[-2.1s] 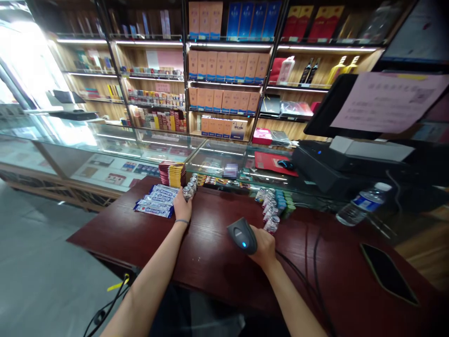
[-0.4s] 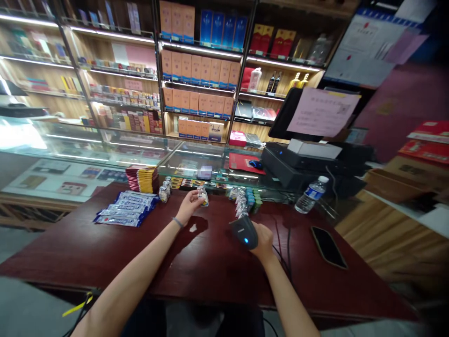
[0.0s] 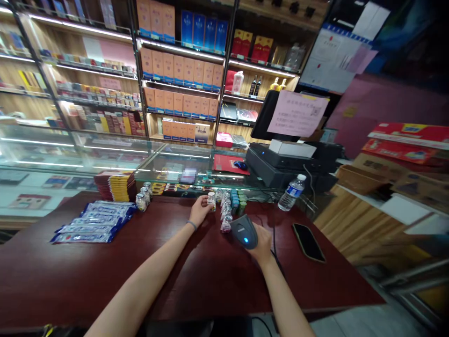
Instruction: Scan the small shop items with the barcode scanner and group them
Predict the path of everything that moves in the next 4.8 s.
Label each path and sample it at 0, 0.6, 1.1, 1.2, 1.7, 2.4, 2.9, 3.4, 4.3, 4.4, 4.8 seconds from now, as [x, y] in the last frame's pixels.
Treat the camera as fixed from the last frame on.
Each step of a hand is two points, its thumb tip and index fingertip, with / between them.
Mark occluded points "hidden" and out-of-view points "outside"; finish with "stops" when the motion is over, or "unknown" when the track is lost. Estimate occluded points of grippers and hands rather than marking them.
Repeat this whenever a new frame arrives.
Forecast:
handheld barcode scanner: [244, 231] [244, 232] [239, 230] [234, 231] [195, 229] [192, 238] [192, 239] [189, 246] [244, 231] stops
small white wrapped bottle: [141, 202] [141, 202] [141, 202] [141, 202] [141, 202] [143, 201] [153, 201] [153, 201] [213, 205] stops
left hand: [214, 205]/[209, 199] [219, 205]/[217, 199] [213, 209]/[208, 199] [205, 209]/[201, 200] [148, 206]/[143, 200] [146, 207]/[138, 196] [149, 203]/[151, 196] [149, 204]/[152, 197] [216, 214]/[211, 207] [217, 214]/[213, 206] [218, 214]/[215, 204]
right hand: [244, 235]/[246, 222] [245, 233]/[246, 222] [240, 233]/[241, 221] [234, 234]/[236, 221] [198, 232]/[199, 221] [196, 239]/[195, 228] [198, 241]/[198, 228] [195, 246]/[193, 235] [241, 233]/[245, 223] stops

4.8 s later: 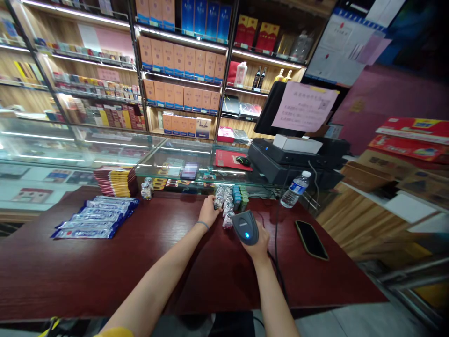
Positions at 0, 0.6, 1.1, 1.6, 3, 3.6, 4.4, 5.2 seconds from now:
handheld barcode scanner: [246, 227] [217, 221] [189, 225] [189, 228] [187, 237] [227, 229] [248, 232] [242, 232]
small white wrapped bottle: [146, 191] [146, 191] [146, 191] [147, 188] [156, 197] [191, 204] [217, 208] [218, 205]
left hand: [220, 210]/[217, 201] [174, 203]/[169, 199] [147, 198]/[138, 193] [154, 196]/[145, 183] [151, 199]/[152, 191] [194, 210]/[186, 203] [219, 217]/[216, 209] [218, 214]/[211, 204]
right hand: [242, 228]/[247, 219] [215, 225]/[220, 215] [192, 228]/[192, 218] [194, 228]/[193, 222] [193, 238]/[191, 227] [225, 231]/[228, 219] [245, 234]/[249, 224] [240, 234]/[244, 224]

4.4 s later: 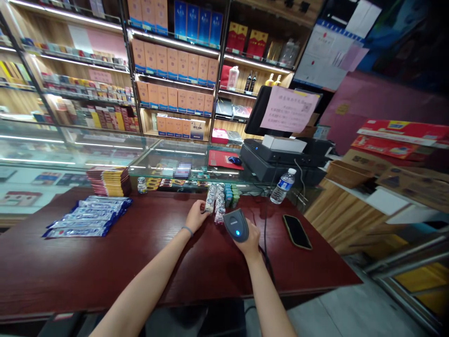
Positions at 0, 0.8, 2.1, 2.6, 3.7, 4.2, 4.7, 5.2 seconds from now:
handheld barcode scanner: [236, 226] [231, 225] [176, 224] [179, 223] [185, 236] [187, 236] [221, 229] [237, 231]
small white wrapped bottle: [142, 185] [142, 185] [143, 184] [148, 192] [151, 197] [151, 197] [173, 202] [208, 212]
left hand: [210, 214]/[207, 206] [209, 210]/[203, 201] [147, 189]/[140, 181] [151, 194]/[146, 190] [145, 199]/[151, 195] [147, 200]/[152, 195] [179, 208]/[173, 201] [211, 218]/[206, 213]
right hand: [234, 227]/[238, 218] [229, 227]/[233, 218] [179, 226]/[179, 216] [179, 227]/[181, 217] [190, 239]/[189, 226] [192, 239]/[191, 226] [220, 233]/[222, 223] [234, 233]/[239, 223]

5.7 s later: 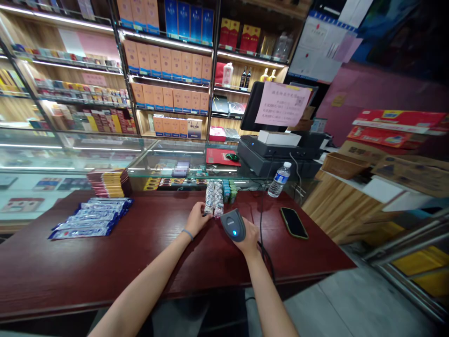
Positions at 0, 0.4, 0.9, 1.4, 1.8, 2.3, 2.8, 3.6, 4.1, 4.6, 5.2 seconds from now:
handheld barcode scanner: [233, 226] [235, 224] [212, 221] [176, 221] [177, 217] [185, 214] [193, 220] [202, 216] [226, 213] [227, 214] [200, 211]
yellow and maroon packet: hidden hidden hidden [108, 173] [108, 172] [119, 170] [157, 193] [164, 190] [194, 194] stops
left hand: [211, 215]/[207, 208] [208, 210]/[199, 200] [171, 202]/[164, 194] [119, 196]/[111, 188] [111, 182]/[116, 172] [119, 176]/[116, 174] [159, 196]/[157, 192] [165, 196]/[163, 192] [191, 200]/[197, 197] [195, 197]/[202, 195] [145, 198]/[151, 189]
right hand: [231, 226]/[236, 217] [231, 225]/[235, 217] [210, 224]/[214, 213] [179, 223]/[179, 213] [179, 221]/[179, 210] [185, 219]/[186, 208] [195, 225]/[197, 212] [204, 221]/[205, 209] [225, 217]/[228, 209] [228, 217]/[229, 210] [201, 215]/[203, 206]

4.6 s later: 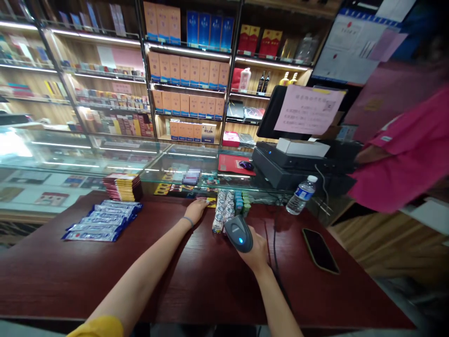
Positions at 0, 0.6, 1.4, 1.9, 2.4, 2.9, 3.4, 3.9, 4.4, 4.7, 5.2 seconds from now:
handheld barcode scanner: [239, 233] [208, 226] [204, 232] [206, 235] [197, 241] [206, 239] [234, 233] [236, 234] [229, 233] [207, 232] [199, 229]
yellow and maroon packet: [126, 177] [126, 177] [123, 180] [148, 187] [155, 195] [158, 195] [196, 197] [208, 200] [205, 200] [200, 200] [200, 200]
left hand: [204, 207]/[211, 205] [153, 205]/[160, 196] [121, 185]/[129, 178] [145, 192]/[144, 192] [154, 201]/[155, 198] [160, 201]/[157, 198] [191, 206]/[195, 199] [205, 206]/[211, 203] [196, 203]/[201, 199] [150, 188]/[154, 181] [124, 185]/[129, 178]
right hand: [239, 237]/[240, 228] [209, 231]/[212, 221] [206, 236]/[206, 224] [206, 239]/[209, 225] [203, 245]/[201, 232] [208, 242]/[208, 229] [231, 236]/[236, 227] [233, 236]/[237, 227] [228, 236]/[231, 228] [209, 236]/[210, 225] [200, 235]/[201, 222]

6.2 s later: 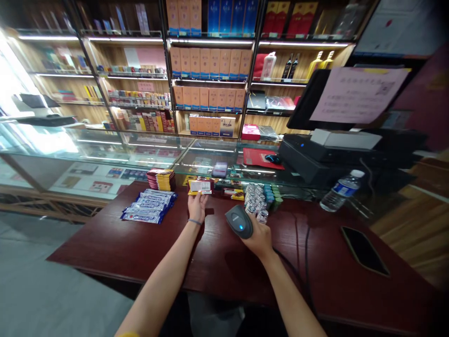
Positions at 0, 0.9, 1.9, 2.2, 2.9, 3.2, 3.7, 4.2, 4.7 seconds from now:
handheld barcode scanner: [239, 222] [238, 224] [263, 222] [261, 222] [235, 218] [228, 217] [232, 217] [236, 224] [234, 226]
yellow and maroon packet: [201, 186] [202, 187] [235, 191] stops
yellow and maroon packet: [164, 172] [164, 172] [164, 172] [164, 172] [164, 172] [164, 173] [184, 177] [204, 189] [203, 189]
left hand: [200, 190]/[198, 188] [201, 190]/[197, 190] [234, 197]/[237, 195] [235, 197]/[239, 196] [168, 177]/[170, 168] [162, 180]/[168, 175] [183, 181]/[183, 178] [203, 194]/[199, 190] [203, 195]/[198, 190]
right hand: [242, 228]/[243, 216] [240, 229]/[242, 218] [262, 226]/[266, 217] [262, 227]/[265, 217] [239, 224]/[239, 212] [232, 224]/[231, 212] [236, 224]/[235, 212] [239, 228]/[239, 218] [238, 231]/[238, 224]

